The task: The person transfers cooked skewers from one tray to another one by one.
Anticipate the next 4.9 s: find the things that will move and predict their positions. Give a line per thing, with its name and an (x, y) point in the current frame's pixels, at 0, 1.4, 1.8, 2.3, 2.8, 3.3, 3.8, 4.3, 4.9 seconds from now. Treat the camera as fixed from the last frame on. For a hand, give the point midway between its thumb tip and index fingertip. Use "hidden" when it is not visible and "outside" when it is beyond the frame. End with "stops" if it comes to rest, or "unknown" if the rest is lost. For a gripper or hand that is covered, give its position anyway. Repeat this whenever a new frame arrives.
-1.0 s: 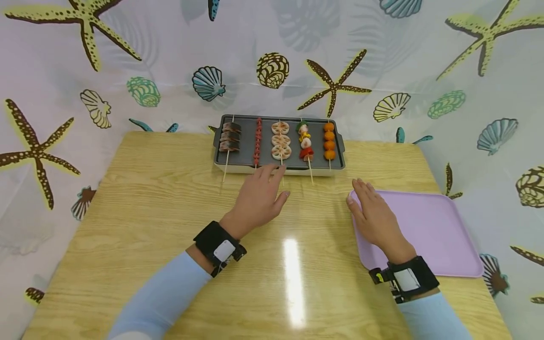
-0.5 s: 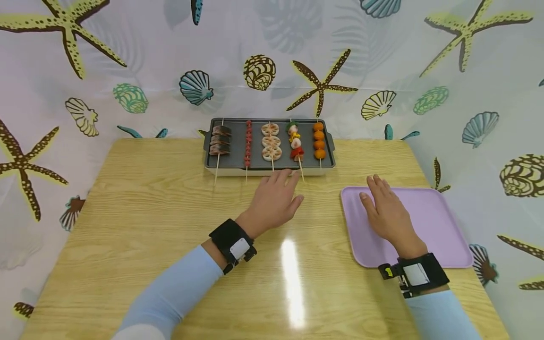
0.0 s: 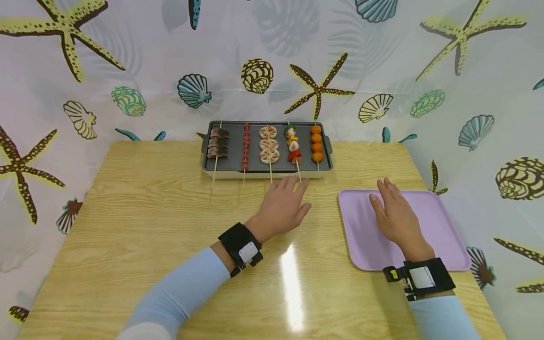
left hand: (308, 192) (333, 206) (338, 209) (343, 210) (350, 215) (345, 214) (341, 219) stops
right hand: (372, 187) (393, 187) (401, 189) (408, 190) (410, 195) (415, 196) (426, 206) (440, 210) (442, 215)

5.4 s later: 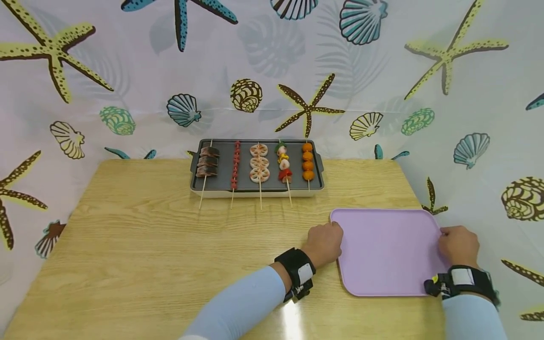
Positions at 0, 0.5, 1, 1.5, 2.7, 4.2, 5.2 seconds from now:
purple plastic tray: (391, 251) (390, 252) (387, 253) (384, 254) (375, 257) (359, 260) (348, 260)
left hand: (333, 237) (333, 237) (329, 236) (326, 236) (316, 239) (301, 246) (291, 247)
right hand: (437, 232) (436, 230) (433, 232) (430, 232) (420, 235) (408, 234) (398, 232)

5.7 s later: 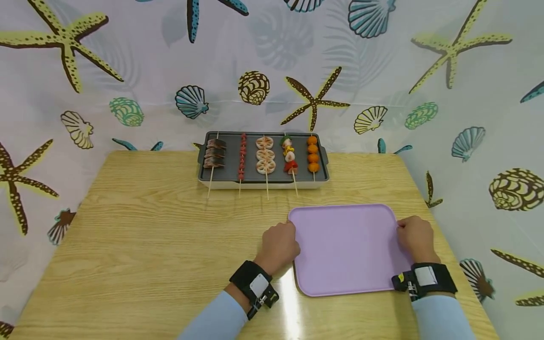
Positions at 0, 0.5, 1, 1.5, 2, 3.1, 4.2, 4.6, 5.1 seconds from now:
purple plastic tray: (348, 249) (342, 249) (332, 250) (324, 250) (316, 251) (303, 250) (288, 251) (283, 251) (277, 250)
left hand: (292, 239) (285, 236) (277, 230) (268, 230) (262, 233) (249, 238) (235, 235) (231, 234) (225, 234)
right hand: (395, 224) (389, 224) (381, 224) (374, 226) (368, 227) (354, 225) (341, 227) (338, 228) (334, 228)

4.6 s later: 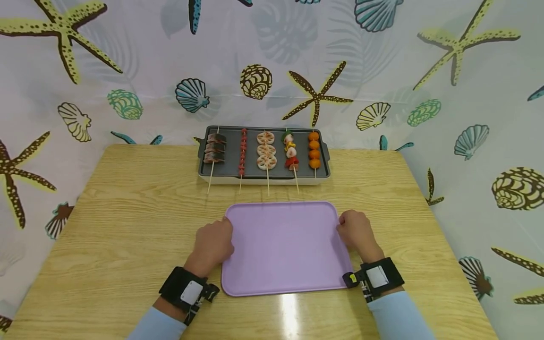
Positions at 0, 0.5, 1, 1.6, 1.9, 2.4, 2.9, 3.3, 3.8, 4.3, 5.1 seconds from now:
orange ball skewer: (314, 150) (314, 150) (314, 150) (314, 151) (315, 151) (318, 152) (325, 167) (328, 189) (330, 212) (327, 230) (327, 234)
right hand: (339, 226) (335, 225) (334, 184) (316, 176) (317, 175) (323, 176) (329, 194) (332, 217) (333, 243) (332, 260) (332, 261)

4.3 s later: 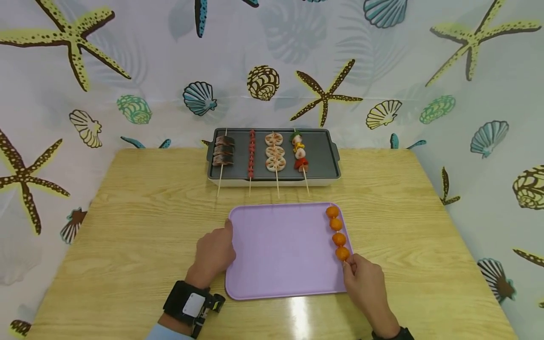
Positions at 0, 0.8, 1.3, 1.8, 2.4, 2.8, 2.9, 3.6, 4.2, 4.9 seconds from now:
mixed vegetable skewer: (300, 152) (300, 152) (300, 152) (300, 152) (299, 152) (301, 151) (302, 151) (318, 164) (330, 197) (331, 222)
right hand: (343, 262) (343, 264) (342, 228) (311, 187) (308, 182) (311, 181) (312, 181) (325, 203) (337, 240) (335, 263)

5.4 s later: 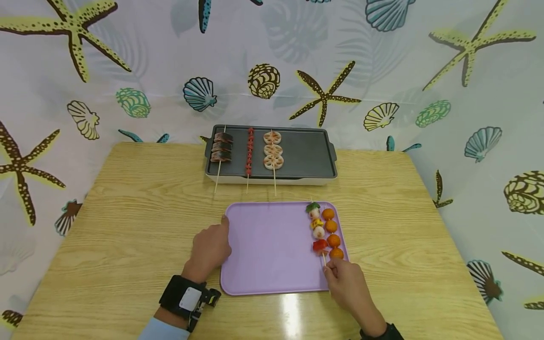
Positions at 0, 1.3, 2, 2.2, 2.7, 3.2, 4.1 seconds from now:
lotus root slice skewer: (273, 150) (273, 150) (273, 150) (272, 150) (276, 152) (291, 159) (293, 211)
right hand: (322, 266) (314, 222) (279, 188) (277, 187) (277, 187) (296, 205) (301, 260)

